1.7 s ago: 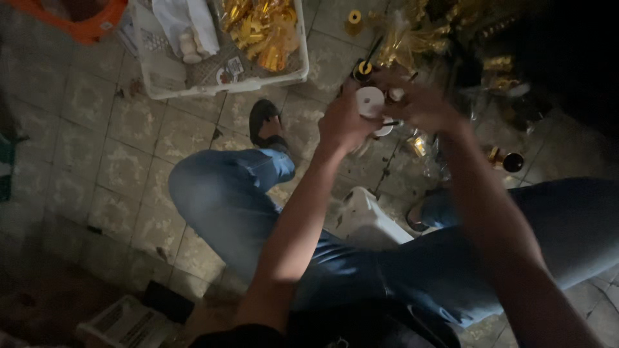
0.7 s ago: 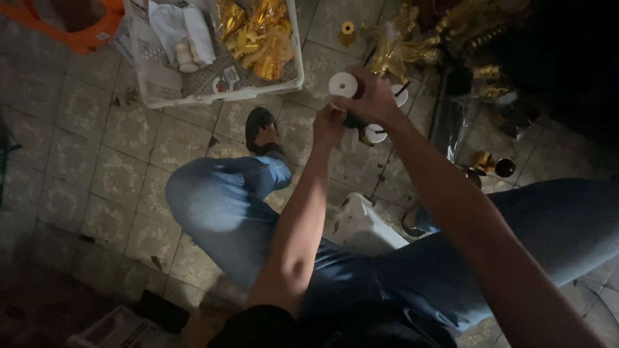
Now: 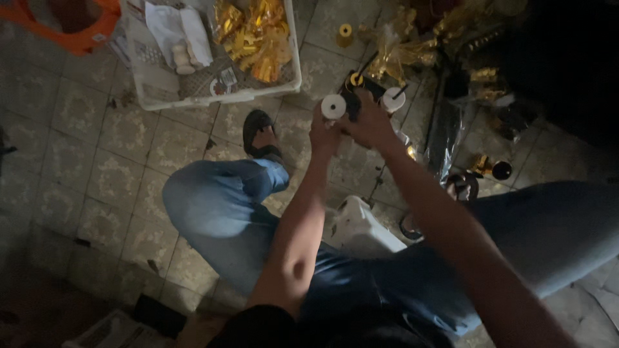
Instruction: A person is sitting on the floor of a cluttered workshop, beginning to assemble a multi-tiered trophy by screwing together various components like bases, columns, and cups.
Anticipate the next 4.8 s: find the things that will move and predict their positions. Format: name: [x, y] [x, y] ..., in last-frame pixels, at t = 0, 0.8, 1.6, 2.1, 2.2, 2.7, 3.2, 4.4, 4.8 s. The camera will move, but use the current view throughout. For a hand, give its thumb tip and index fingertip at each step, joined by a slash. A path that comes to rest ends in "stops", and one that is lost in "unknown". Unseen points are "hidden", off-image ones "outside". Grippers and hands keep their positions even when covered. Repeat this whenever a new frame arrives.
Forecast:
white round spacer: hidden hidden [428, 112] [427, 101] [433, 98] [417, 37] [397, 18] [394, 26] [378, 35]
left hand: [349, 108]/[325, 93] [350, 114]/[326, 98] [334, 114]/[325, 104] [344, 66]/[346, 58] [353, 63]/[353, 51] [372, 59]/[371, 44] [371, 68]/[373, 47] [385, 57]/[383, 26] [383, 62]/[367, 29]
right hand: [325, 123]/[348, 89] [355, 175]/[365, 162] [391, 142]/[402, 114] [399, 127]/[420, 114] [402, 122]/[420, 102] [384, 65]/[413, 40] [362, 47]/[389, 13] [370, 50]/[388, 24] [400, 58]/[403, 28]

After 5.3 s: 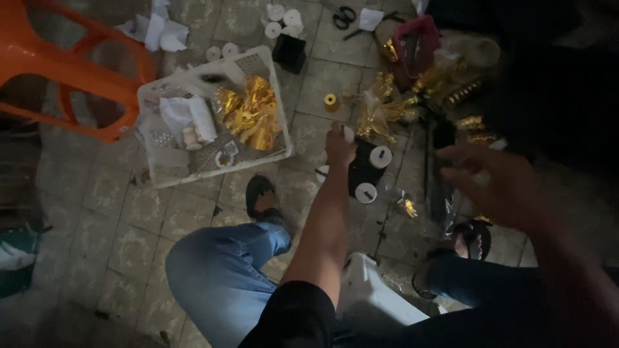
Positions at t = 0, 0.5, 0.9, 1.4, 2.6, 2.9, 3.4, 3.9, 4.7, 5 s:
gold trophy cup piece: [409, 208] [409, 208] [409, 208] hidden [391, 136] [346, 156] [342, 156] [354, 181] [391, 170] [369, 196]
clear plastic wrapper: [401, 198] [401, 198] [401, 198] hidden [429, 104] [383, 157] [366, 179] [333, 149] [249, 126] [263, 147]
left hand: [357, 144]/[339, 123] [357, 148]/[340, 131] [375, 157]/[361, 150] [348, 185]/[342, 172] [379, 165]/[353, 129] [324, 148]/[310, 130] [313, 134]/[323, 139] [314, 133]/[321, 136] [277, 133]/[274, 136] [291, 155]/[266, 134]
right hand: [451, 181]/[444, 160] [457, 184]/[451, 160] [432, 176]/[430, 168] [392, 217]/[397, 207] [440, 142]/[419, 129] [384, 182]/[365, 175] [397, 165]/[374, 152] [362, 191]/[352, 166] [371, 190]/[383, 156] [367, 219]/[363, 184]

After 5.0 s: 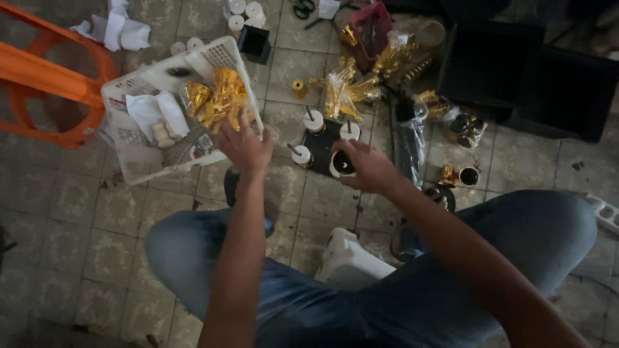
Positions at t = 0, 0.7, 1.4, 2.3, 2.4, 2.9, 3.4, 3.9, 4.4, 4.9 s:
clear plastic wrapper: [237, 130] [264, 170] stops
gold trophy cup piece: [300, 88] [300, 88] [294, 77] [275, 64] [257, 80] [229, 87] [237, 98] [350, 112] [339, 86] [309, 81]
gold trophy cup piece: [348, 35] [348, 35] [348, 35] [348, 35] [348, 35] [341, 31] [337, 14] [364, 104] [328, 105] [304, 100]
left hand: [267, 134]/[241, 113] [278, 126]/[262, 114] [301, 97]/[311, 85] [278, 83]/[278, 67] [257, 101]/[258, 88] [232, 119]/[230, 108] [240, 99]/[238, 108] [372, 121]/[363, 113] [349, 118]/[333, 111] [325, 109]/[311, 103]
right hand: [344, 186]/[337, 152] [342, 187]/[333, 160] [335, 182]/[332, 180] [372, 84]/[367, 84] [359, 70]/[351, 53] [338, 43]/[339, 40] [344, 13]/[349, 15] [376, 114]/[382, 112] [453, 174]/[471, 153] [428, 182]/[455, 168]

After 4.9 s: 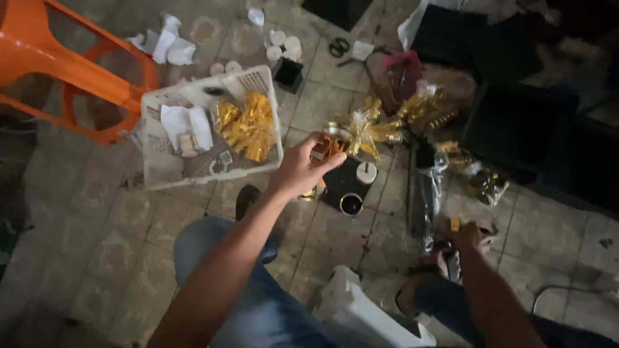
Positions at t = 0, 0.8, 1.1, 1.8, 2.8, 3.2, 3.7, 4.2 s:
gold trophy cup piece: [335, 134] [303, 146] [313, 181] [319, 183] [299, 190] [297, 214] [305, 228] [316, 235]
gold trophy cup piece: [327, 148] [297, 167] [305, 199] [311, 196] [315, 187] stops
gold trophy cup piece: hidden [488, 158] [451, 150] [381, 164] [366, 175] stops
gold trophy cup piece: [456, 225] [486, 130] [451, 128] [376, 195] [362, 147] [335, 142] [337, 149] [329, 157]
left hand: [346, 161]/[333, 150] [314, 169]/[302, 169] [318, 195]/[306, 177] [322, 197]/[306, 181] [286, 185]/[291, 190] [288, 206]/[285, 206] [297, 216]/[292, 214] [317, 228]/[308, 224]
right hand: [441, 238]/[471, 227] [476, 141]/[482, 145] [444, 150]/[445, 151] [372, 219]/[369, 193] [346, 164]/[352, 144] [318, 162]/[316, 131] [326, 169]/[323, 141] [316, 173]/[313, 142]

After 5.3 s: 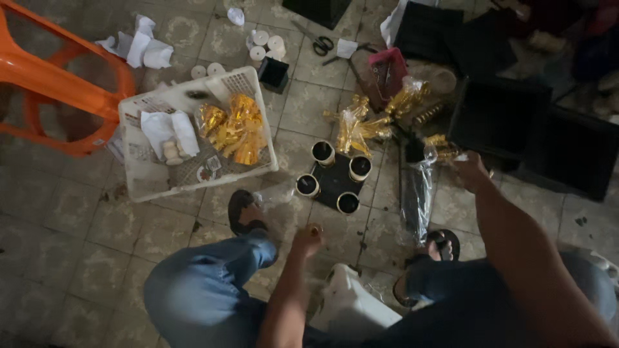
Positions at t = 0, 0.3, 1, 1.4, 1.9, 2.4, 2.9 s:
large black square trophy base: [498, 118] [498, 118] [491, 121] [505, 50] [385, 98] [370, 153] [339, 171]
left hand: [324, 240]/[317, 231] [334, 255]/[331, 236] [327, 255]/[323, 232] [325, 191]/[314, 206] [279, 149]/[294, 135] [255, 188]/[278, 184] [266, 192]/[291, 179]
right hand: [452, 152]/[448, 150] [443, 180]/[453, 149] [511, 106]/[516, 117] [544, 44]/[542, 52] [439, 172]/[466, 159] [379, 212]/[385, 205] [365, 214]/[365, 202]

